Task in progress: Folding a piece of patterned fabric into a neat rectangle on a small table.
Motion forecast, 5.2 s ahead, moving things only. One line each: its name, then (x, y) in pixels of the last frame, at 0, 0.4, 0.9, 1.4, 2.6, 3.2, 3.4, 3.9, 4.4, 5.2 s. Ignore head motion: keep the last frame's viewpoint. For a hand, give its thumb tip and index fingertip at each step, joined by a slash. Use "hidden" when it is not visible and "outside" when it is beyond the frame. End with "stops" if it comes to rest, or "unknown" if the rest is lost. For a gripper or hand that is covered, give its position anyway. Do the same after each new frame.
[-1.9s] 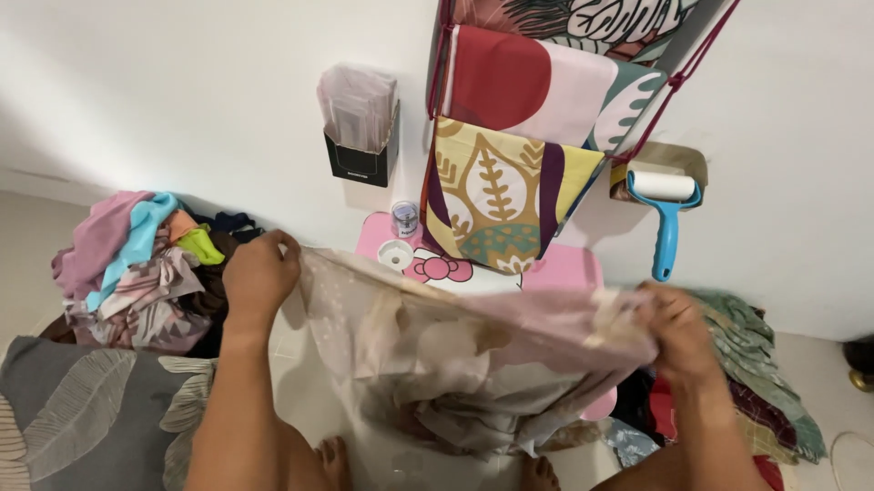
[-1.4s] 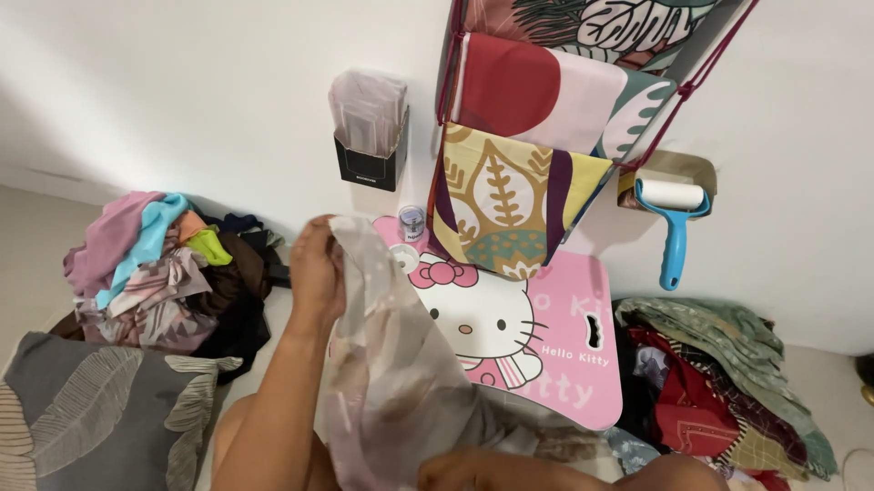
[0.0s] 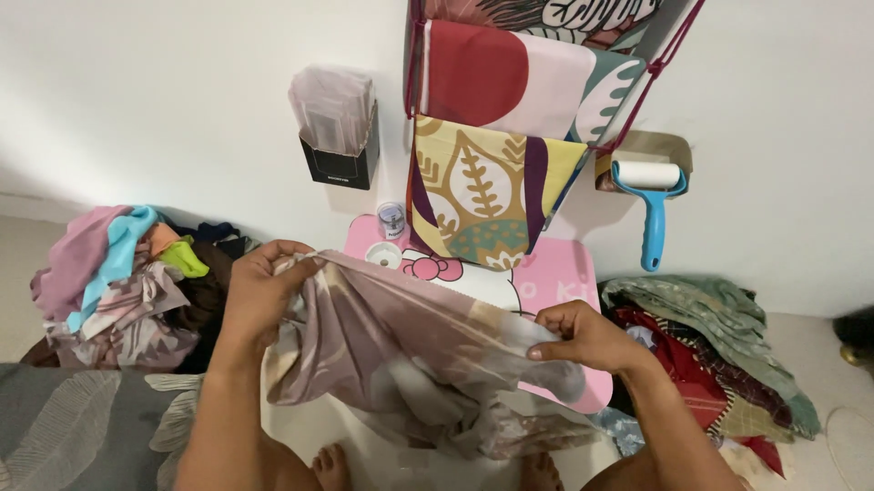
sheer mauve and grey patterned fabric: (417, 355) (409, 344) (423, 350) (393, 384) (450, 390) (461, 400) (460, 399) (469, 379) (485, 359) (480, 353)
left hand: (317, 265)/(312, 253) (278, 253)/(268, 243) (293, 248)/(299, 243) (362, 261)/(374, 254) (438, 324)/(445, 293) (459, 336)/(463, 336) (459, 337)/(463, 338) (404, 333)/(407, 312) (353, 329)/(369, 313) (298, 303)/(307, 284)
right hand: (531, 355)/(538, 351) (562, 318)/(567, 316) (557, 332)/(558, 324) (494, 477)/(483, 489) (483, 346)/(479, 332) (482, 336)/(486, 324) (487, 335)/(490, 323) (531, 318)/(533, 309) (628, 292)/(637, 283) (701, 288)/(715, 283)

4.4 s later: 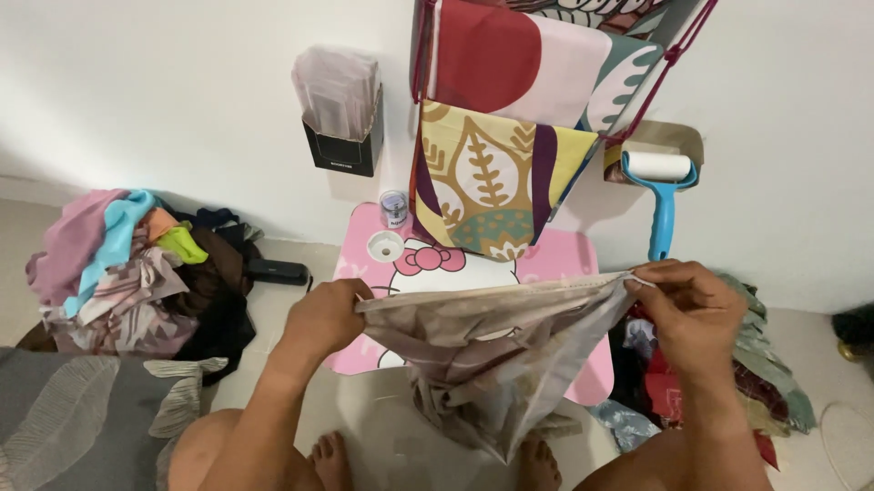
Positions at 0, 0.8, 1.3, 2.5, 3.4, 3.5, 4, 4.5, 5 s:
sheer mauve and grey patterned fabric: (485, 355) (480, 348) (460, 348) (456, 345) (441, 338) (442, 336) (447, 388) (440, 389) (432, 388)
left hand: (350, 322)/(366, 307) (293, 295)/(302, 276) (263, 299)/(282, 266) (266, 272)/(278, 257) (198, 249)/(199, 235) (227, 237)/(218, 230) (473, 333)/(480, 271) (459, 310)/(465, 301) (456, 316)/(464, 305)
right hand: (633, 288)/(643, 279) (707, 284)/(722, 279) (684, 281)/(691, 271) (655, 271)/(659, 262) (704, 298)/(712, 288) (664, 285)/(669, 271) (507, 314)/(513, 282) (495, 309)/(500, 289) (462, 338)/(474, 321)

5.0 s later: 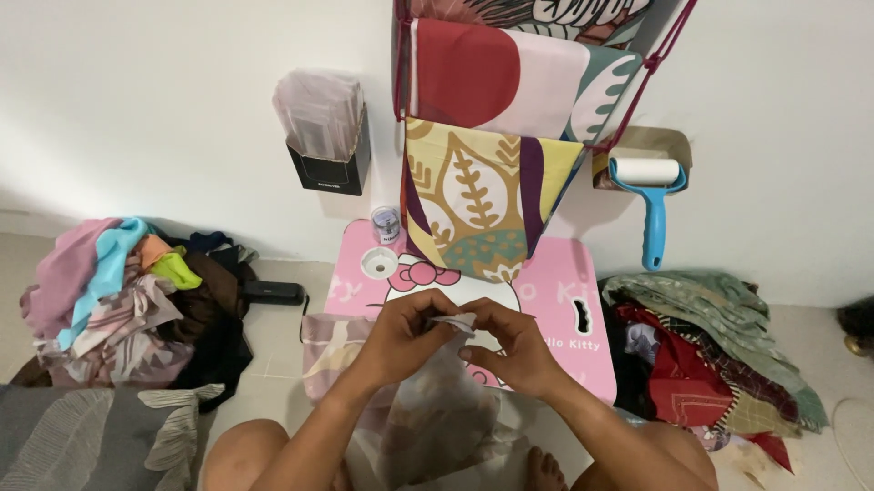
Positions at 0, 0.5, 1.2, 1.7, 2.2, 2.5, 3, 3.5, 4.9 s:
sheer mauve and grey patterned fabric: (430, 409) (417, 390) (401, 389) (404, 391) (404, 398) (405, 398) (404, 397) (405, 401) (388, 376)
left hand: (452, 333)/(460, 322) (407, 315)/(412, 301) (385, 297)/(388, 278) (396, 293)/(393, 274) (421, 310)/(433, 300) (418, 300)/(428, 287) (406, 294)/(416, 281) (429, 311)/(439, 303) (305, 247)/(306, 236)
right hand: (460, 356)/(471, 337) (455, 400)/(452, 393) (441, 394)/(447, 395) (444, 390)/(457, 390) (440, 389)/(432, 370) (434, 387)/(443, 375) (433, 383)/(430, 363) (444, 400)/(451, 382) (477, 435)/(496, 406)

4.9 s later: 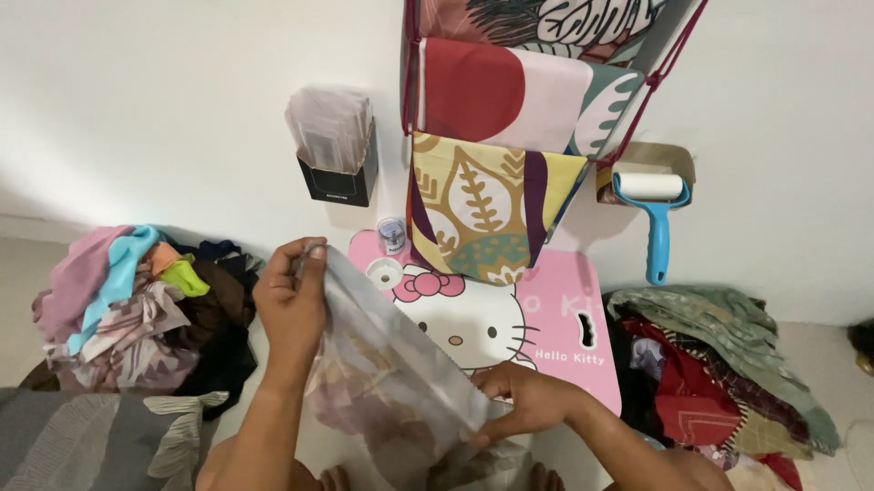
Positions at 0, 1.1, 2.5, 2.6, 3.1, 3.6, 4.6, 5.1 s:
sheer mauve and grey patterned fabric: (396, 382) (417, 383) (437, 427) (438, 426) (434, 420) (428, 422) (414, 397) (415, 392)
left hand: (320, 255)/(321, 244) (70, 277)/(85, 266) (437, 320)/(451, 298) (435, 319)/(450, 296) (428, 315)/(445, 293) (431, 319)/(446, 298) (397, 287)/(403, 268) (363, 278)/(364, 261)
right hand: (483, 444)/(501, 416) (616, 388)/(645, 387) (444, 370)/(444, 362) (443, 372)/(442, 368) (438, 368)/(438, 358) (444, 366)/(444, 351) (440, 400)/(442, 395) (464, 381)/(460, 381)

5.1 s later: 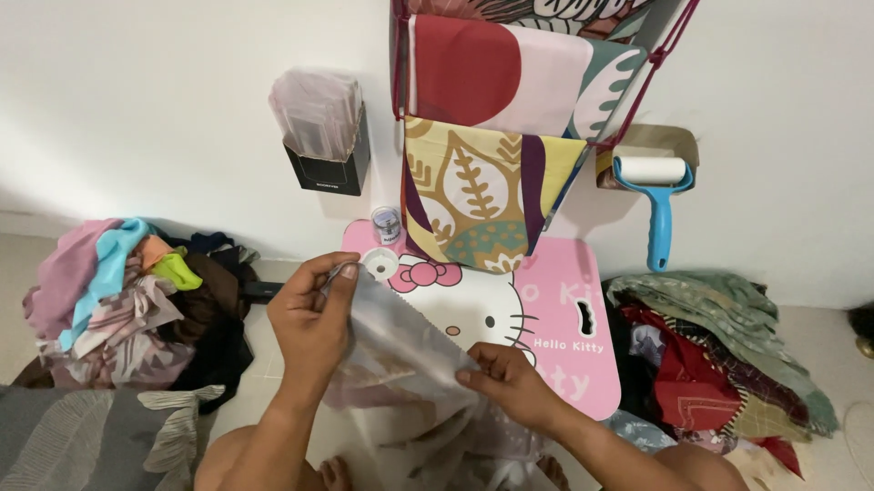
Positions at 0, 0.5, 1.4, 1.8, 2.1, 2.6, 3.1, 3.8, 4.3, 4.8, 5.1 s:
sheer mauve and grey patterned fabric: (410, 391) (419, 396) (420, 374) (415, 363) (414, 358) (415, 361) (445, 385) (465, 412) (458, 404) (449, 407) (447, 400)
left hand: (352, 275)/(353, 258) (369, 291)/(379, 277) (289, 240)/(289, 231) (272, 237)/(272, 229) (272, 243)/(273, 231) (273, 239)/(274, 231) (400, 286)/(385, 255) (458, 329)/(478, 319) (433, 316)/(449, 310) (417, 313)/(429, 305) (417, 309)/(421, 301)
right hand: (461, 377)/(457, 377) (453, 384)/(457, 381) (486, 366)/(492, 361) (502, 349)/(506, 343) (508, 334)/(526, 335) (514, 331)/(519, 322) (509, 326)/(513, 320) (486, 332)/(489, 325) (487, 358)/(490, 345) (498, 357)/(498, 345) (498, 343)/(501, 335)

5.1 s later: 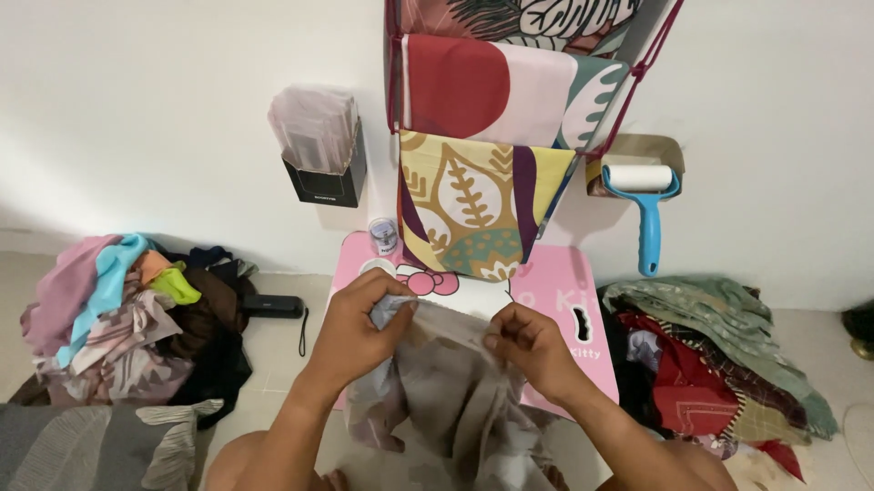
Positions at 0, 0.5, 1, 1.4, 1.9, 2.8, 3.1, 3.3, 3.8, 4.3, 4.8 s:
sheer mauve and grey patterned fabric: (440, 398) (433, 388) (461, 393) (453, 386) (449, 380) (428, 377) (430, 372) (430, 369) (435, 381) (438, 374) (441, 375)
left hand: (410, 309)/(413, 302) (375, 279)/(376, 274) (432, 340)/(439, 296) (434, 312)/(438, 294) (436, 295)/(432, 284) (426, 258)/(417, 251) (430, 259)/(420, 257) (425, 256)/(414, 257) (440, 265)/(429, 267) (419, 278)/(419, 270) (430, 271)/(428, 266)
right hand: (489, 344)/(492, 336) (489, 373)/(485, 364) (499, 349)/(503, 330) (519, 323)/(524, 314) (514, 315)/(525, 307) (456, 356)/(444, 344) (474, 332)/(463, 316) (470, 333)/(458, 322) (466, 334)/(464, 328) (507, 315)/(510, 319) (509, 309)/(514, 329)

